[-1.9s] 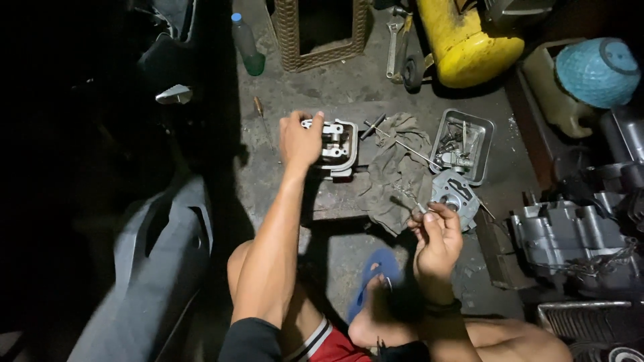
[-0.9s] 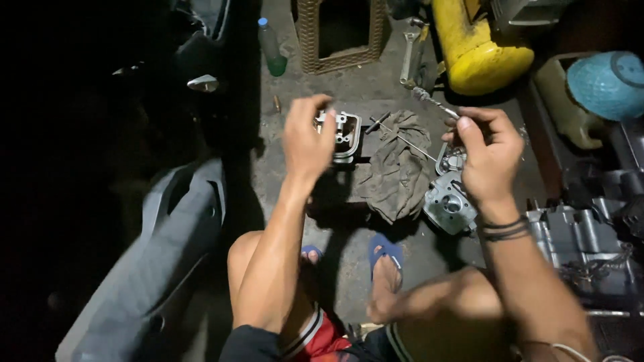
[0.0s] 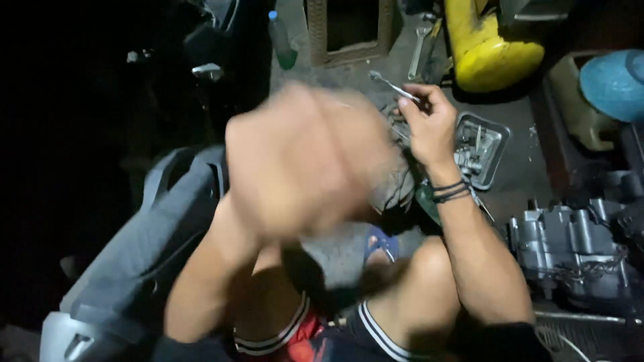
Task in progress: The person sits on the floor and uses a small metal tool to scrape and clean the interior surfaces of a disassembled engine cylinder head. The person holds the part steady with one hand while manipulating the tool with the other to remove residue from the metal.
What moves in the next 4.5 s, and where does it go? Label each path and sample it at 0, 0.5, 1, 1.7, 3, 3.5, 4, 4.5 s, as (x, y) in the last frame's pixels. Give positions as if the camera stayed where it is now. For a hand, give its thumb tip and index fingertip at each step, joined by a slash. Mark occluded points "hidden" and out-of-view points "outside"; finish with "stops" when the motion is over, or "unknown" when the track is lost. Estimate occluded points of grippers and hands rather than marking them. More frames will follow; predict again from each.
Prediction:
aluminum engine cylinder head: (323, 121) (324, 128) (322, 119) (325, 116) (323, 112) (326, 117) (332, 121) (336, 126)
small thin metal tool: (397, 88) (399, 99) (364, 70) (346, 89) (339, 98) (336, 106) (343, 104) (385, 100)
left hand: (376, 162)/(386, 149) (321, 151)/(303, 102) (308, 153)/(300, 117) (297, 142)/(297, 139) (306, 155)/(303, 143) (330, 147)/(307, 94) (333, 154)/(324, 97) (319, 152)/(324, 109)
right hand: (402, 102)/(406, 89) (402, 108)/(403, 95) (376, 80)/(379, 70) (358, 93)/(356, 85) (344, 94)/(352, 96) (345, 104)/(352, 105) (353, 107)/(350, 98) (393, 102)/(400, 99)

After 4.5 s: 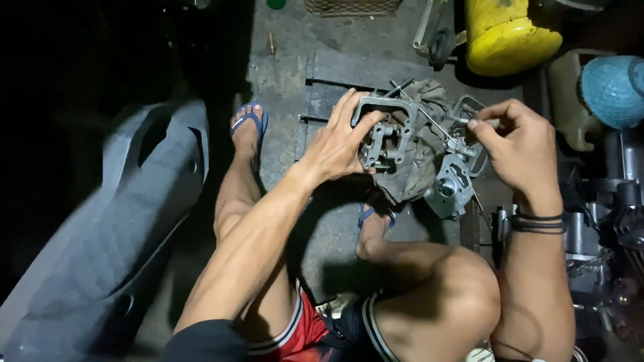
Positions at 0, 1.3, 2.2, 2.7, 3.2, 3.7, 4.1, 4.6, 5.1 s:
aluminum engine cylinder head: (383, 135) (364, 134) (360, 135) (361, 132) (363, 135) stops
small thin metal tool: (463, 121) (421, 135) (407, 140) (394, 143) (394, 135) (402, 138) (394, 141) stops
left hand: (356, 162)/(379, 116) (355, 175)/(359, 113) (353, 172)/(358, 114) (354, 170)/(360, 112) (351, 175)/(359, 114) (345, 173)/(362, 119) (349, 175)/(361, 119) (346, 174)/(362, 121) (342, 172)/(362, 119)
right hand: (476, 127)/(482, 123) (435, 139)/(431, 132) (417, 143)/(415, 140) (408, 139)/(398, 138) (407, 142)/(411, 136) (414, 139)/(414, 135) (399, 143)/(397, 138) (404, 141)/(403, 135) (399, 142)/(404, 139)

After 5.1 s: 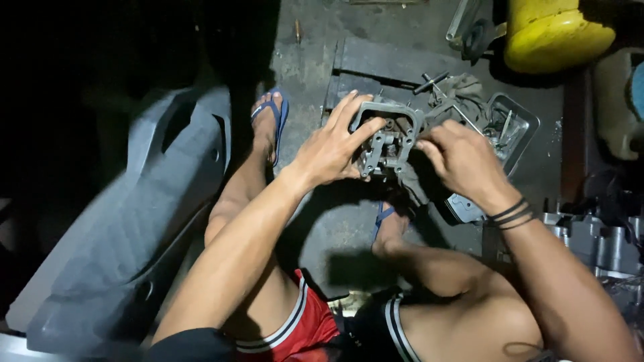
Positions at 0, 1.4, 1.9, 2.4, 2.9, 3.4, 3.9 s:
left hand: (357, 174)/(382, 120) (368, 178)/(379, 111) stops
right hand: (420, 146)/(426, 143) (417, 147)/(429, 143) (433, 139)/(442, 138) (426, 140)/(436, 141) (419, 147)/(426, 146) (413, 149)/(420, 144) (418, 143)/(426, 141)

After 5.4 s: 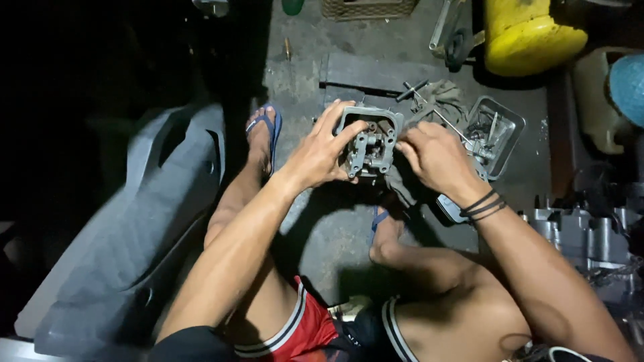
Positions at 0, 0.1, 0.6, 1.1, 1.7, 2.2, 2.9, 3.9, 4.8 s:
small thin metal tool: (396, 145) (402, 141) (400, 141) (396, 147) (399, 139) (395, 146) (396, 146) (401, 135) (403, 133)
right hand: (397, 147)/(406, 143) (409, 140)/(416, 137) (409, 141)/(413, 135) (402, 148)/(406, 141) (406, 145)/(415, 140) (399, 146)/(407, 143) (398, 148)/(404, 143) (411, 139)/(418, 136) (414, 135)/(420, 130)

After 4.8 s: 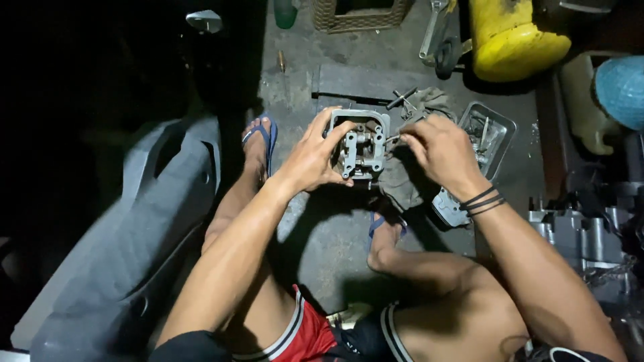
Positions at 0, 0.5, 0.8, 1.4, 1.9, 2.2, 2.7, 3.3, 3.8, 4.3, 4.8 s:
aluminum engine cylinder head: (358, 145) (356, 144) (355, 143) (352, 142) (353, 140) stops
small thin metal tool: (393, 139) (387, 141) (386, 140) (383, 142) (380, 145) (380, 143) (381, 143) (388, 140) (385, 129) (388, 123) (391, 125)
left hand: (351, 187)/(354, 124) (350, 186)/(351, 122) (348, 185)/(349, 119) (349, 183)/(344, 117) (353, 180)/(345, 116) (353, 181)/(345, 115) (353, 180)/(345, 116) (356, 169)/(332, 114) (354, 172)/(334, 116) (354, 171)/(332, 116) (348, 167)/(336, 111)
right hand: (404, 140)/(410, 135) (392, 144)/(397, 143) (389, 148)/(397, 145) (387, 149)/(399, 149) (385, 151)/(395, 148) (385, 149)/(395, 146) (388, 148)/(394, 144) (398, 146)/(396, 142) (394, 134)/(403, 132) (401, 125)/(410, 123) (405, 123)/(409, 117)

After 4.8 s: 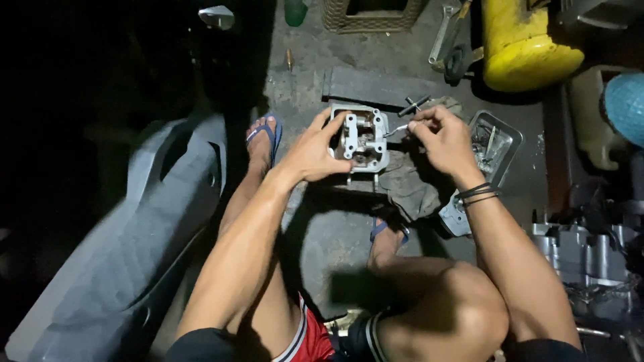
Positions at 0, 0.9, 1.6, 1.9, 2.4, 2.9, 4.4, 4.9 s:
small thin metal tool: (399, 129) (435, 133) (433, 159) (416, 171) (403, 163) (400, 164) (391, 162) (390, 163)
left hand: (355, 169)/(346, 112) (324, 151)/(329, 130) (353, 147)/(365, 144) (353, 145)/(364, 143) (361, 184)/(363, 135) (350, 179)/(360, 137) (352, 175)/(370, 139) (351, 179)/(368, 139)
right hand: (413, 128)/(417, 121) (449, 138)/(451, 136) (448, 159)/(438, 163) (427, 172)/(427, 189) (416, 168)/(416, 165) (410, 157)/(407, 171) (401, 167)/(398, 160) (400, 163)/(397, 156)

